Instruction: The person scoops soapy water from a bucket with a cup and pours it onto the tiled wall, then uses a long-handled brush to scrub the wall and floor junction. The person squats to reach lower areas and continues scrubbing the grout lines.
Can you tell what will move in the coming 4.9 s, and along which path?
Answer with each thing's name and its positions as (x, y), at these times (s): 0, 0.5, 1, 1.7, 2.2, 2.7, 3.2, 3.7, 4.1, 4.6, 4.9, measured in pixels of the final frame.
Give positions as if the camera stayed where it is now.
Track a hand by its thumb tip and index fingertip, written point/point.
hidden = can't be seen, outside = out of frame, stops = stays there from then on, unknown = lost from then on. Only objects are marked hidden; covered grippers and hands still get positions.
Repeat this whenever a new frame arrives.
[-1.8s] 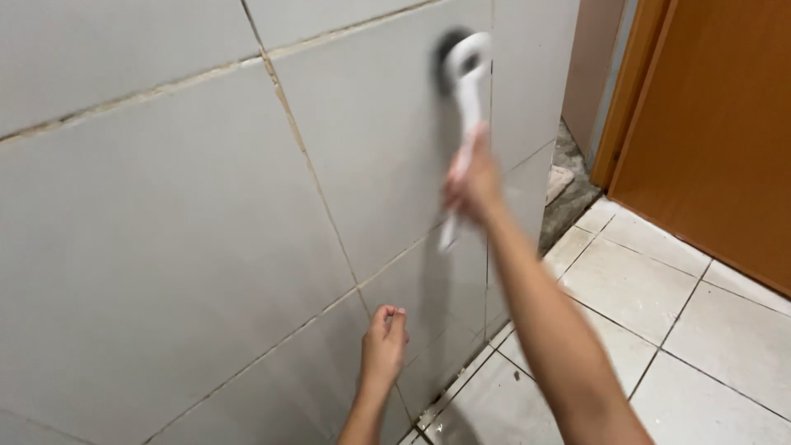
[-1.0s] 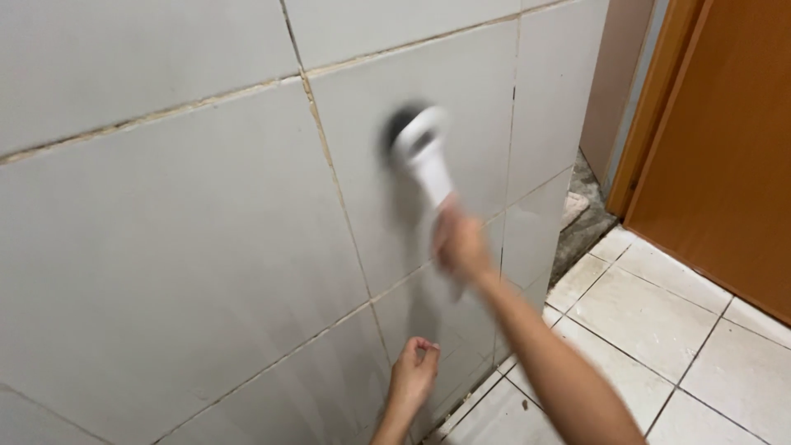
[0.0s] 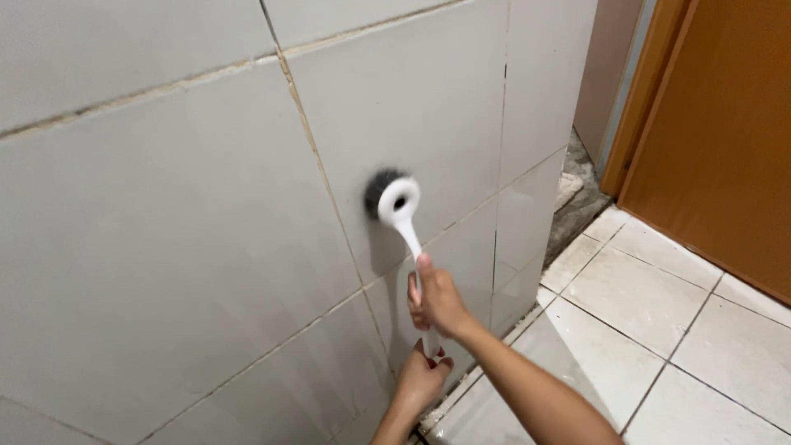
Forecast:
white long-handled brush with black bristles: (413, 245) (463, 195) (447, 199) (471, 146) (469, 140) (448, 251) (495, 241) (459, 230) (402, 287) (431, 259) (415, 271)
left hand: (447, 361)/(437, 353) (444, 369)/(435, 361) (455, 371)/(445, 362) (455, 370)/(445, 360) (456, 372)/(446, 361) (463, 337)/(451, 328) (481, 296)/(478, 312) (425, 306)/(420, 300) (378, 378)/(374, 367) (396, 339)/(397, 328) (389, 348)/(393, 338)
right hand: (424, 256)/(421, 300) (476, 204)/(455, 245) (459, 205)/(450, 250) (480, 157)/(468, 205) (478, 152)/(466, 200) (454, 259)/(443, 295) (506, 237)/(487, 271) (473, 230)/(451, 266) (418, 288)/(395, 333) (446, 258)/(422, 297) (430, 262)/(409, 304)

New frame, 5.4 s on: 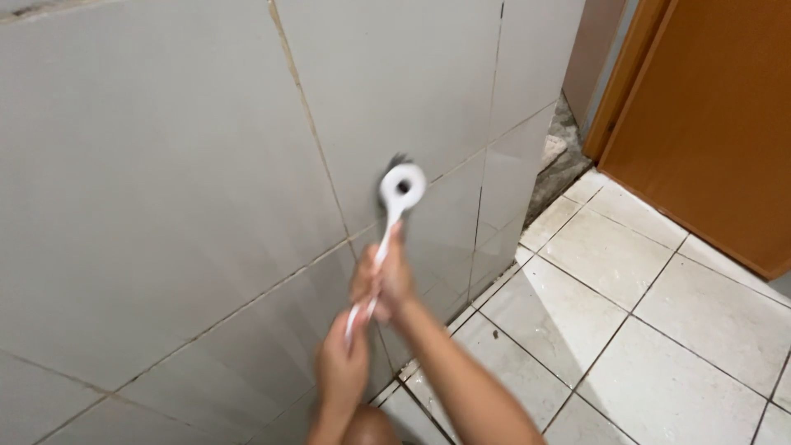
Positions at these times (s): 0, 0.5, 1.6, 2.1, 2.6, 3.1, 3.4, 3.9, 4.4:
white long-handled brush with black bristles: (388, 235) (470, 169) (360, 109) (371, 84) (380, 67) (347, 180) (336, 160) (381, 285) (378, 280)
left hand: (362, 318)/(362, 311) (444, 217)/(445, 238) (328, 198)/(325, 207) (334, 157)/(328, 179) (351, 142)/(340, 163) (316, 263)/(310, 262) (310, 247)/(307, 260) (352, 336)/(351, 336) (349, 333)/(344, 337)
right hand: (403, 226)/(383, 271) (486, 162)/(461, 195) (428, 155)/(398, 170) (397, 180)/(393, 186) (406, 177)/(400, 179) (417, 206)/(412, 207) (429, 254)/(421, 255) (474, 280)/(468, 270) (465, 287)/(462, 273)

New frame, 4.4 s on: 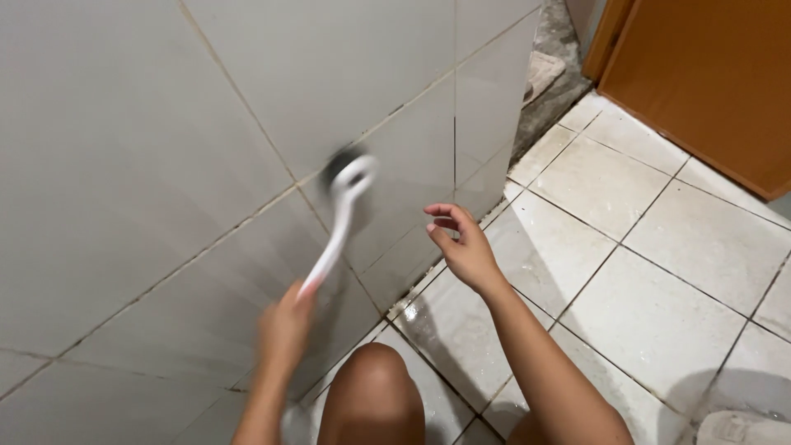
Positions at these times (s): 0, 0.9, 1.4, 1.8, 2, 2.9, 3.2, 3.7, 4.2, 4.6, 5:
white long-handled brush with black bristles: (340, 226) (378, 196) (378, 190) (390, 185) (400, 192) (427, 145) (431, 210) (422, 202) (351, 288) (431, 220) (349, 279)
left hand: (311, 283)/(310, 286) (348, 252)/(349, 265) (351, 246)/(354, 263) (359, 241)/(366, 251) (371, 242)/(374, 248) (394, 193)/(395, 204) (408, 231)/(407, 237) (389, 240)/(388, 233) (328, 338)/(328, 349) (411, 252)/(409, 256) (329, 320)/(334, 343)
right hand: (429, 229)/(427, 214) (397, 219)/(391, 215) (373, 207)/(357, 221) (395, 200)/(373, 215) (404, 203)/(379, 217) (434, 151)/(410, 168) (437, 199)/(418, 211) (422, 203)/(400, 216) (344, 292)/(343, 312) (425, 220)/(427, 239) (346, 280)/(352, 293)

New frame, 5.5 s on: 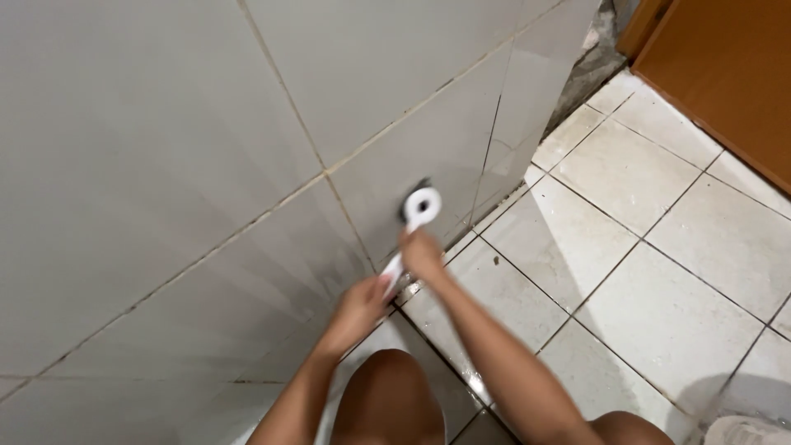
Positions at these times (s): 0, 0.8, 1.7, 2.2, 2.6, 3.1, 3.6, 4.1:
white long-handled brush with black bristles: (407, 239) (409, 262) (461, 213) (409, 265) (466, 198) (439, 206) (362, 286) (440, 203)
left hand: (387, 278)/(387, 297) (387, 295)/(377, 303) (447, 227)/(441, 243) (397, 291)/(394, 297) (451, 218)/(442, 226) (419, 236)/(410, 240) (345, 317)/(341, 318) (421, 231)/(412, 236)
right hand: (402, 228)/(412, 238) (402, 257)/(403, 275) (482, 280)/(495, 280) (482, 291)/(495, 288) (483, 289)/(495, 285) (485, 293)/(496, 288) (475, 295)/(487, 291) (489, 290)/(501, 287)

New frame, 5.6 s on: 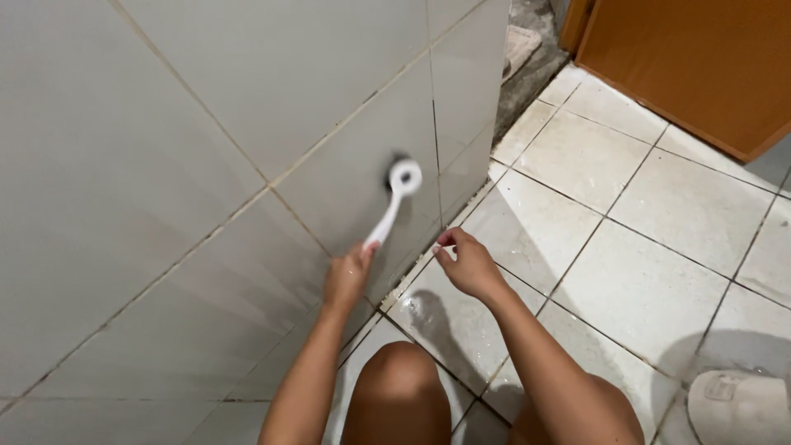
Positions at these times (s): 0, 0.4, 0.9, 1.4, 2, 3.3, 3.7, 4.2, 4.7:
white long-handled brush with black bristles: (392, 213) (397, 232) (412, 214) (413, 192) (424, 151) (391, 240) (354, 230) (318, 253) (318, 256)
left hand: (370, 244)/(367, 248) (379, 253)/(374, 259) (398, 234)/(390, 243) (397, 217)/(388, 226) (408, 181)/(396, 193) (377, 259)/(366, 266) (334, 270)/(319, 277) (297, 307)/(281, 318) (299, 307)/(285, 317)
right hand: (434, 247)/(441, 241) (451, 256)/(458, 258) (459, 248)/(467, 246) (458, 254)/(466, 251) (457, 253)/(464, 251) (448, 259)/(457, 254) (432, 272)/(440, 267) (419, 290)/(426, 281) (413, 293)/(418, 283)

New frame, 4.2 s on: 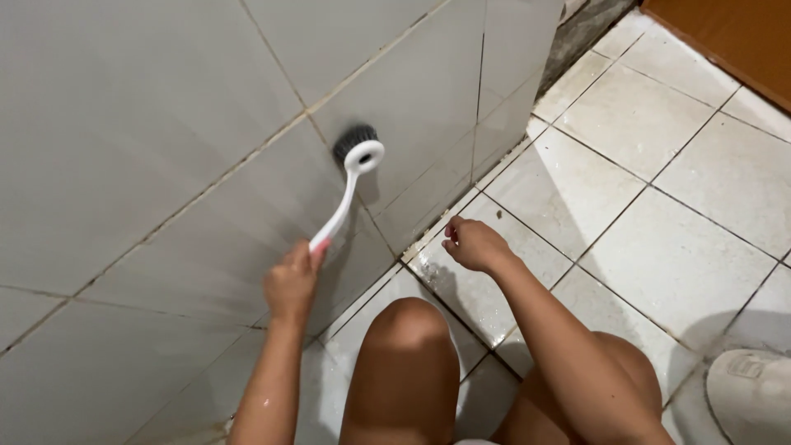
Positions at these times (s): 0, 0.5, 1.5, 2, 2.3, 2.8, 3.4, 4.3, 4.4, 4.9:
white long-handled brush with black bristles: (346, 201) (346, 204) (395, 254) (526, 213) (707, 352) outside outside outside outside (571, 283)
dark plastic water dipper: hidden hidden hidden hidden hidden outside outside outside outside (665, 368)
left hand: (323, 253)/(307, 263) (325, 253)/(311, 261) (381, 271)/(369, 280) (493, 236)/(492, 220) (667, 327)/(666, 328) outside outside outside outside (543, 275)/(545, 271)
right hand: (446, 246)/(452, 238) (439, 248)/(445, 240) (436, 248)/(441, 237) (541, 245)/(548, 233) (743, 426)/(756, 419) outside outside outside outside outside

